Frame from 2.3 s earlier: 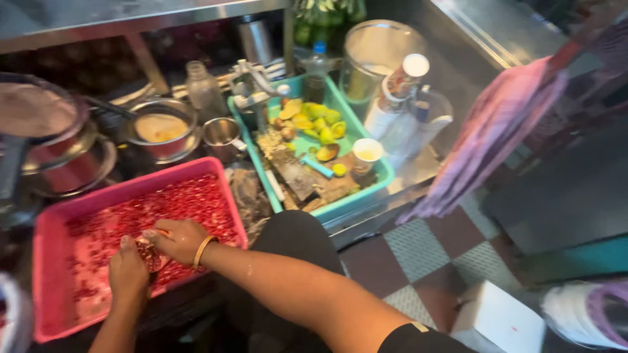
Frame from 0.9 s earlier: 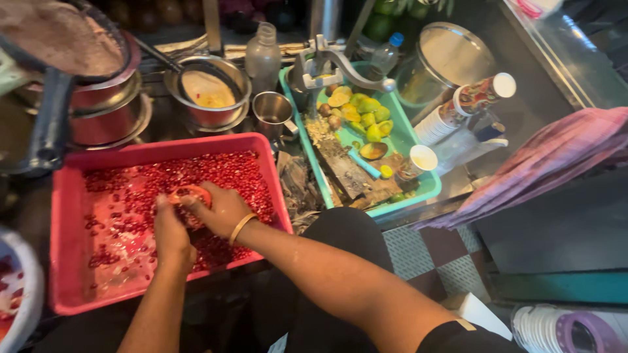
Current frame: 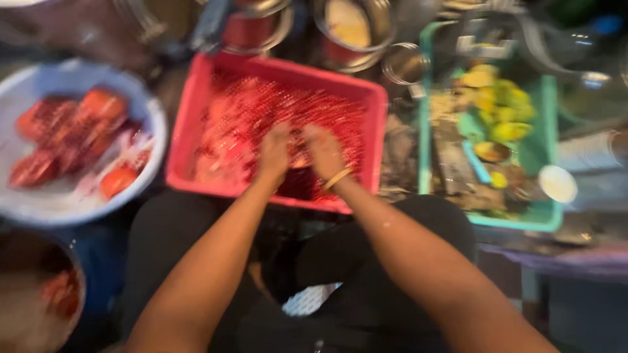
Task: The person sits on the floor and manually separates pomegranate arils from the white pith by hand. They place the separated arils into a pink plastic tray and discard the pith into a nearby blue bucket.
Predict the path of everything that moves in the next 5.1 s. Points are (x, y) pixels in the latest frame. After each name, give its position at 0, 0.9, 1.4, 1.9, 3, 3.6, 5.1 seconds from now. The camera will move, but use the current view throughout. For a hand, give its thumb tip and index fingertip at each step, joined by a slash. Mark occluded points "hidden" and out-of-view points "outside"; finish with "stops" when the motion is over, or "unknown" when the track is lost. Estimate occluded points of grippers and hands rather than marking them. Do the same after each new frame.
pomegranate piece with yellowish pith: (293, 147) (292, 144) (291, 146) (290, 144) (286, 139) (291, 134) (276, 128)
red pomegranate piece: (302, 149) (305, 145) (306, 146) (305, 146) (299, 141) (301, 137) (308, 135)
left hand: (283, 128)/(290, 138) (275, 123)/(290, 130) (271, 123)/(282, 140) (269, 122)/(284, 135) (269, 113)/(282, 126) (278, 119)/(291, 138) (260, 123)/(280, 127)
right hand: (308, 134)/(302, 139) (315, 130)/(306, 137) (319, 130)/(309, 139) (320, 131)/(305, 137) (312, 129)/(304, 127) (308, 120)/(302, 131) (334, 117)/(306, 121)

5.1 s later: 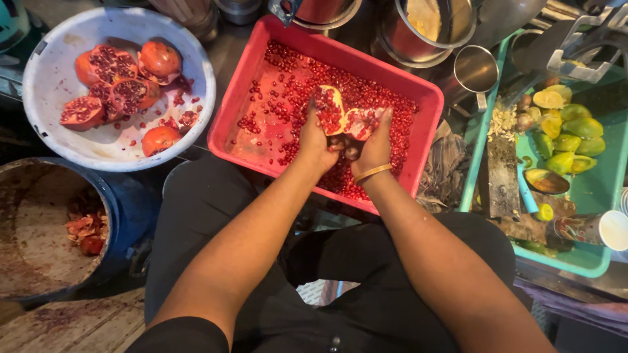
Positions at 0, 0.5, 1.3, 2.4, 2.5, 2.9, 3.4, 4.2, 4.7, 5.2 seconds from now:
pomegranate piece with yellowish pith: (329, 110) (315, 93) (368, 115) (341, 95) (342, 100) (349, 106) (345, 102) (350, 109) stops
red pomegranate piece: (362, 123) (371, 114) (385, 117) hidden hidden hidden hidden hidden hidden hidden
left hand: (313, 101)/(333, 109) (316, 99)/(323, 99) (362, 125)/(371, 101) (321, 83)/(335, 86) (327, 85)/(339, 88) (348, 108)/(354, 99) (346, 109)/(352, 104) (345, 108)/(351, 106) (354, 115)/(349, 109) (345, 106)/(350, 103)
right hand: (394, 109)/(363, 108) (389, 93)/(370, 112) (385, 106)/(385, 99) (363, 104)/(365, 84) (361, 107)/(367, 84) (351, 107)/(358, 94) (359, 105)/(355, 96) (359, 104)/(352, 98) (356, 106)/(350, 96) (358, 108)/(358, 97)

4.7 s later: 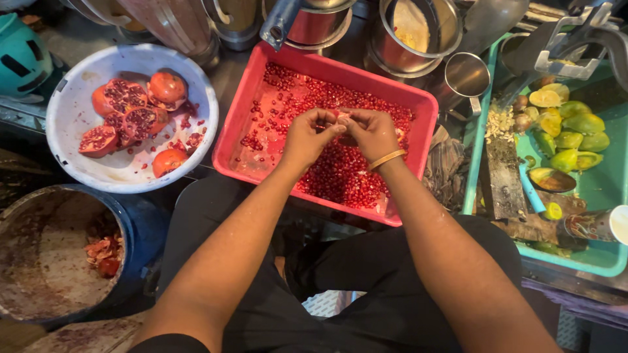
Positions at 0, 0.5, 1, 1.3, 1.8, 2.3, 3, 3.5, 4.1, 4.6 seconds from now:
left hand: (342, 128)/(337, 123) (333, 120)/(338, 117) (331, 118)/(338, 119) (324, 117)/(330, 115) (319, 112)/(326, 112) (317, 108)/(326, 113) (321, 112)/(329, 115) (329, 121)/(335, 121) (333, 121)/(338, 120) (335, 125)/(342, 121)
right hand: (343, 119)/(338, 111) (344, 122)/(343, 111) (345, 122)/(346, 117) (354, 115)/(351, 102) (354, 112)/(352, 103) (341, 125)/(342, 108) (350, 122)/(351, 109) (340, 122)/(338, 110) (343, 125)/(341, 105) (348, 125)/(344, 111)

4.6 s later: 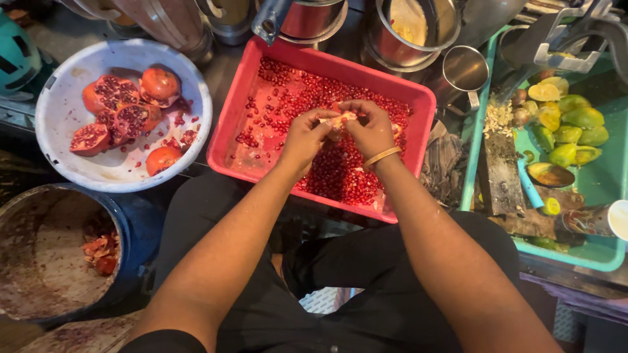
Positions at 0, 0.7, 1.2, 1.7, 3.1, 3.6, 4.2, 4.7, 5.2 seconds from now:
pomegranate piece with yellowish pith: (339, 122) (337, 118) (331, 124) (329, 122) (330, 113) (328, 114) (323, 121) (335, 117) (336, 121)
left hand: (333, 121)/(340, 116) (324, 116)/(331, 110) (323, 117)/(328, 111) (328, 118)/(333, 118) (314, 107)/(324, 106) (322, 117)/(327, 117) (316, 111)/(324, 112) (332, 125)/(330, 122) (330, 125)/(332, 124)
right hand: (346, 120)/(342, 106) (332, 127)/(336, 104) (336, 124)/(337, 107) (331, 128)/(342, 115) (340, 119)/(348, 101) (331, 126)/(335, 117) (345, 126)/(340, 112) (332, 124)/(349, 115) (343, 123)/(344, 119)

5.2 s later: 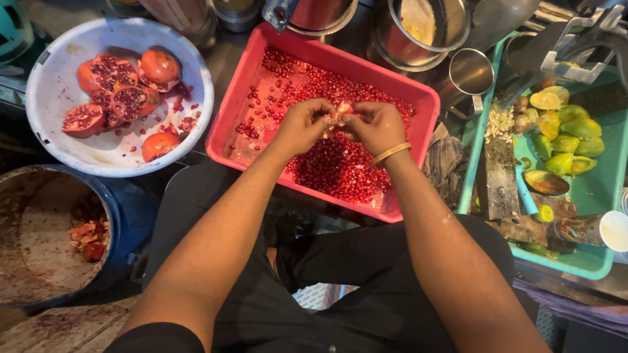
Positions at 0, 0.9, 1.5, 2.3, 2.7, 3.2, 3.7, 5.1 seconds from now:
pomegranate piece with yellowish pith: (339, 115) (339, 114) (338, 118) (342, 109) (339, 115) (336, 121) (337, 132) (332, 104)
left hand: (333, 119)/(335, 117) (334, 112)/(340, 105) (337, 124)/(340, 117) (337, 116)/(341, 104) (335, 112)/(341, 105) (334, 109)/(339, 109) (338, 116)/(346, 114) (322, 93)/(326, 95)
right hand: (346, 117)/(348, 113) (344, 116)/(352, 107) (346, 109)/(346, 110) (356, 111)/(350, 99) (353, 107)/(356, 100) (343, 118)/(348, 104) (354, 112)/(350, 110) (373, 101)/(374, 96)

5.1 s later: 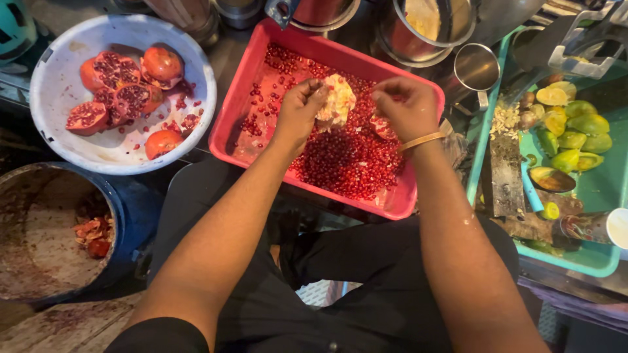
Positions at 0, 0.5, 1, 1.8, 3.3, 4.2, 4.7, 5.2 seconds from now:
pomegranate piece with yellowish pith: (334, 101) (247, 65) (90, 250) hidden hidden hidden hidden hidden
red pomegranate piece: (383, 126) (383, 126) (383, 126) (383, 126) (383, 126) (368, 108) (346, 100) (349, 106)
left hand: (323, 90)/(328, 92) (226, 58)/(228, 48) (66, 200)/(43, 184) (348, 118)/(346, 118) (179, 135)/(175, 149) (356, 120)/(351, 112) (326, 96)/(327, 92) (322, 104)/(336, 101)
right hand: (375, 97)/(376, 91) (351, 128)/(350, 118) (364, 107)/(366, 103) (391, 88)/(392, 83) (332, 156)/(324, 147) (362, 129)/(372, 101) (346, 93)/(341, 100) (365, 94)/(359, 107)

